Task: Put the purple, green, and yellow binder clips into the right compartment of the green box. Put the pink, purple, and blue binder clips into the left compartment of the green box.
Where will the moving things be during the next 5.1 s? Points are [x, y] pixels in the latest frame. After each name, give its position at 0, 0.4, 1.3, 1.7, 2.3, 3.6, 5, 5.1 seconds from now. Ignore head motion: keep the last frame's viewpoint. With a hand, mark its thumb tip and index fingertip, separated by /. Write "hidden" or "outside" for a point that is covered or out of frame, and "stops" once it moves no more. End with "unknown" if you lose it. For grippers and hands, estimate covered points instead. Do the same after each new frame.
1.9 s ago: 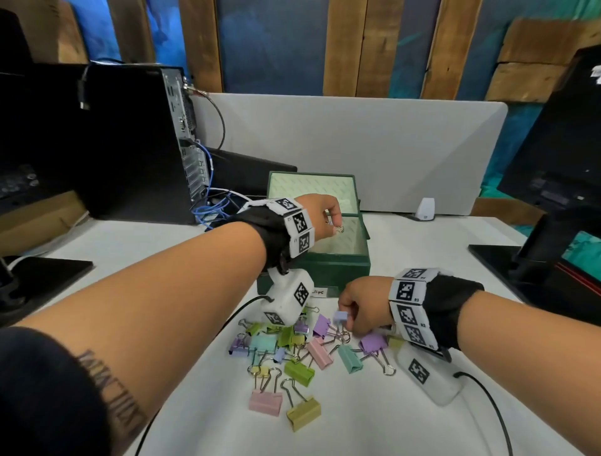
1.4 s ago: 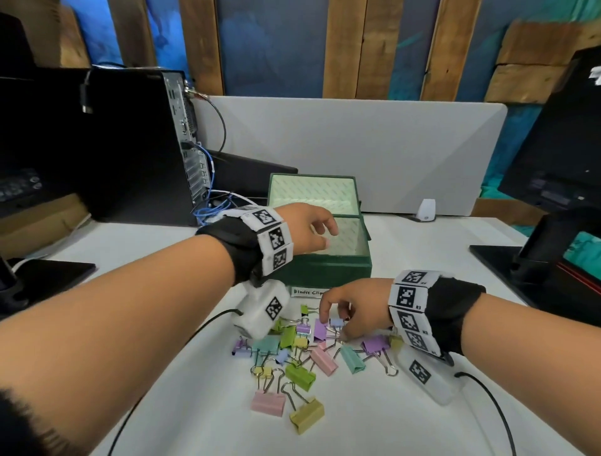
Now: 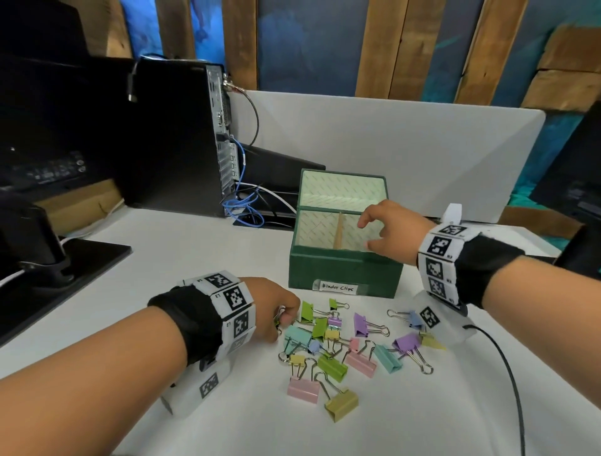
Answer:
small lavender binder clip: [280, 320] [280, 317] [364, 208] hidden hidden hidden hidden hidden
small purple binder clip: [334, 322] [334, 322] [334, 322] [334, 322] [346, 325] [351, 329] [350, 325] [354, 323]
small yellow binder clips: [297, 359] [297, 359] [297, 359] [297, 359] [297, 359] hidden [321, 351] [319, 349]
left hand: [275, 330]/[282, 324] [278, 329]/[285, 320] [367, 215]/[369, 208] [365, 242]/[365, 228] [301, 366]/[321, 346] [315, 345]/[342, 330] [320, 352]/[344, 346] [318, 350]/[338, 343]
right hand: [363, 242]/[356, 226] [355, 313]/[336, 312] [381, 280]/[372, 277] [365, 325]/[342, 319] [344, 336]/[329, 321] [350, 336]/[338, 326] [353, 333]/[332, 322] [356, 326]/[340, 322]

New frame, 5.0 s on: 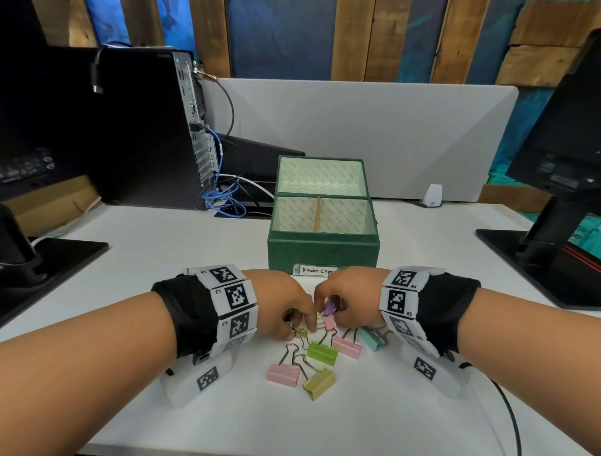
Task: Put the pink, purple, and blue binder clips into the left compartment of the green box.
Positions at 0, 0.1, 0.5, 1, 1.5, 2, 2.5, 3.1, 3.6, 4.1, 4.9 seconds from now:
medium teal binder clip: [277, 308] [277, 308] [277, 308] [277, 308] [277, 308] [277, 308] [277, 308] [277, 304] hidden hidden [267, 291]
small purple binder clip: [330, 307] [335, 304] [347, 298] hidden hidden hidden hidden hidden hidden hidden hidden
small yellow binder clips: [300, 332] [298, 330] [293, 324] [293, 305] [317, 189] [359, 214] hidden hidden hidden hidden hidden
small pink binder clip: [330, 322] [330, 322] [330, 322] [330, 322] [330, 316] [355, 293] [355, 293] [354, 296] [361, 188] hidden hidden
left hand: [299, 332]/[323, 326] [297, 332]/[318, 323] [291, 334]/[307, 320] [286, 312]/[295, 303] [320, 200]/[314, 190] [352, 221]/[353, 209] [271, 306]/[281, 295] [276, 316]/[276, 300] [278, 313]/[276, 296] [280, 296]/[289, 287] [312, 252]/[309, 244]
right hand: [332, 313]/[312, 304] [335, 306]/[320, 304] [347, 306]/[342, 301] [342, 214]/[342, 204] [330, 325]/[313, 319] [356, 294]/[342, 291] [358, 304]/[337, 294] [363, 304]/[355, 302] [364, 196]/[355, 190] [368, 223]/[361, 207] [365, 305]/[353, 283]

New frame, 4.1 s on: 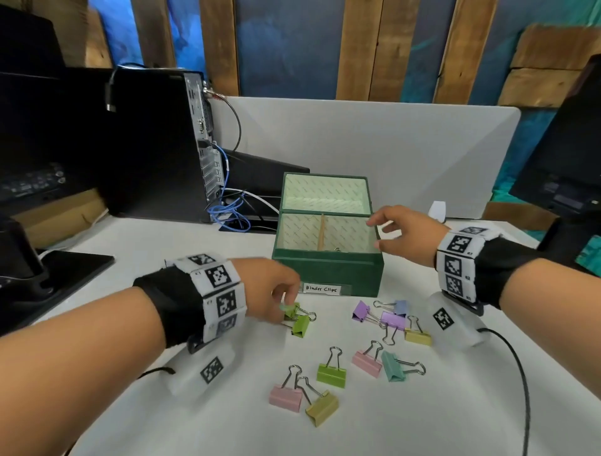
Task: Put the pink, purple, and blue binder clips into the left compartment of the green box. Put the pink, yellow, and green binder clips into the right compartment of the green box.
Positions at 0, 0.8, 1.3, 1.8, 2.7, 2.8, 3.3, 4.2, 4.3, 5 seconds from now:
purple binder clip: [361, 311] [361, 311] [361, 311] [361, 311] [361, 311] [361, 311] [361, 311] [361, 311] [361, 311] [360, 331]
purple binder clip: [393, 321] [393, 321] [393, 321] [377, 324] [377, 294] [366, 269] hidden hidden hidden hidden
blue binder clip: [401, 307] [401, 307] [390, 310] [380, 311] [401, 297] [390, 272] hidden hidden hidden hidden
medium yellow binder clip: [418, 338] [418, 338] [418, 338] [418, 338] [418, 338] [418, 338] [418, 338] [380, 327] stops
medium teal binder clip: hidden [270, 311] [270, 311] [275, 309] [278, 295] [278, 293] [280, 232] hidden hidden hidden
left hand: [283, 316]/[292, 306] [316, 271]/[313, 263] [270, 322]/[294, 292] [280, 321]/[286, 305] [289, 306]/[296, 291] [288, 303]/[293, 288] [289, 243]/[293, 228] [302, 339]/[325, 301] [306, 343]/[330, 306] [305, 344]/[316, 318]
right hand: [372, 243]/[365, 226] [368, 326]/[356, 302] [359, 305]/[339, 302] [372, 336]/[352, 307] [379, 308]/[376, 304] [364, 283]/[363, 281] [301, 213]/[308, 208] [375, 338]/[350, 311] [367, 333]/[342, 311] [370, 335]/[371, 328]

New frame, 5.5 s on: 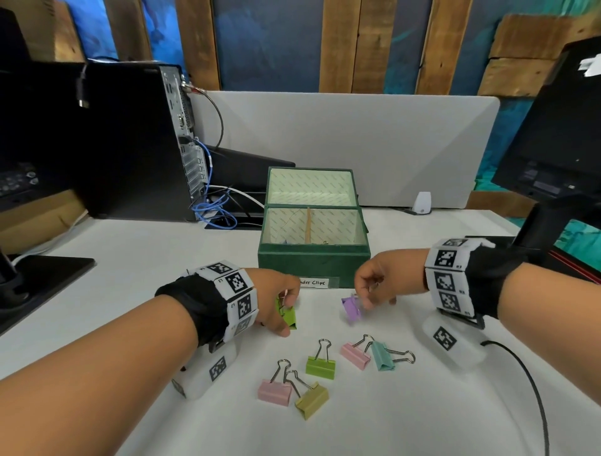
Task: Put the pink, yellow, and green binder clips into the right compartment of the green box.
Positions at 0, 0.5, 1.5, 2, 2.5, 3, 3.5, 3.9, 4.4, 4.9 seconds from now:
large pink binder clip: [274, 392] [274, 392] [274, 392] [274, 392] [276, 369] [260, 363] [266, 342] hidden hidden hidden
large yellow binder clip: [312, 401] [312, 401] [312, 401] [312, 401] [310, 353] [297, 345] [282, 343] [278, 334] [262, 265] [287, 214]
large green binder clip: [320, 368] [320, 368] [320, 368] [320, 368] [315, 339] stops
large pink binder clip: [355, 355] [355, 355] [355, 355] [353, 354] [350, 343] [353, 337] [358, 330] [350, 285] [284, 215] hidden
large teal binder clip: [382, 356] [382, 356] [382, 356] [375, 339] [370, 330] [373, 325] hidden hidden hidden hidden
purple binder clip: [351, 308] [288, 240] hidden hidden hidden hidden hidden hidden hidden hidden
pair of green binder clips: [287, 314] [285, 310] [298, 239] stops
left hand: [290, 334]/[288, 309] [287, 331]/[293, 307] [303, 257]/[306, 235] [322, 418]/[346, 352] [319, 375]/[337, 334] [301, 361]/[331, 317] [264, 351]/[303, 343] [272, 343]/[295, 336] [255, 275]/[276, 265] [281, 222]/[295, 212]
right hand: [363, 305]/[364, 303] [293, 211]/[295, 211] [375, 333]/[355, 317] [369, 361]/[339, 340] [360, 351]/[344, 332] [360, 341]/[354, 329] [370, 321]/[373, 321] [358, 282]/[361, 281] [287, 212]/[294, 206] [319, 232]/[316, 230]

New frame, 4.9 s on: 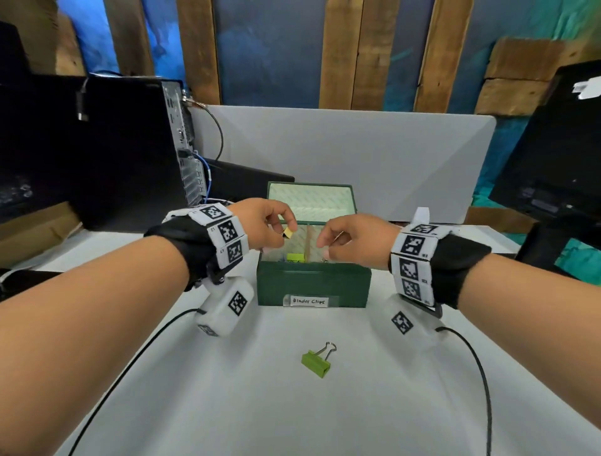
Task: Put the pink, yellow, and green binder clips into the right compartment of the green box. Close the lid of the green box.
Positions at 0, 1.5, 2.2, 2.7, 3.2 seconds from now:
green box with hinged lid: [313, 258] [307, 276] [318, 289] [320, 291] [319, 281]
left hand: [281, 240]/[296, 230] [270, 282]/[267, 236] [269, 297]/[260, 239] [224, 206]/[251, 232] [283, 246]/[286, 243]
right hand: [320, 251]/[317, 249] [283, 233]/[289, 224] [351, 208]/[342, 235] [359, 235]/[358, 213] [356, 254]/[352, 234]

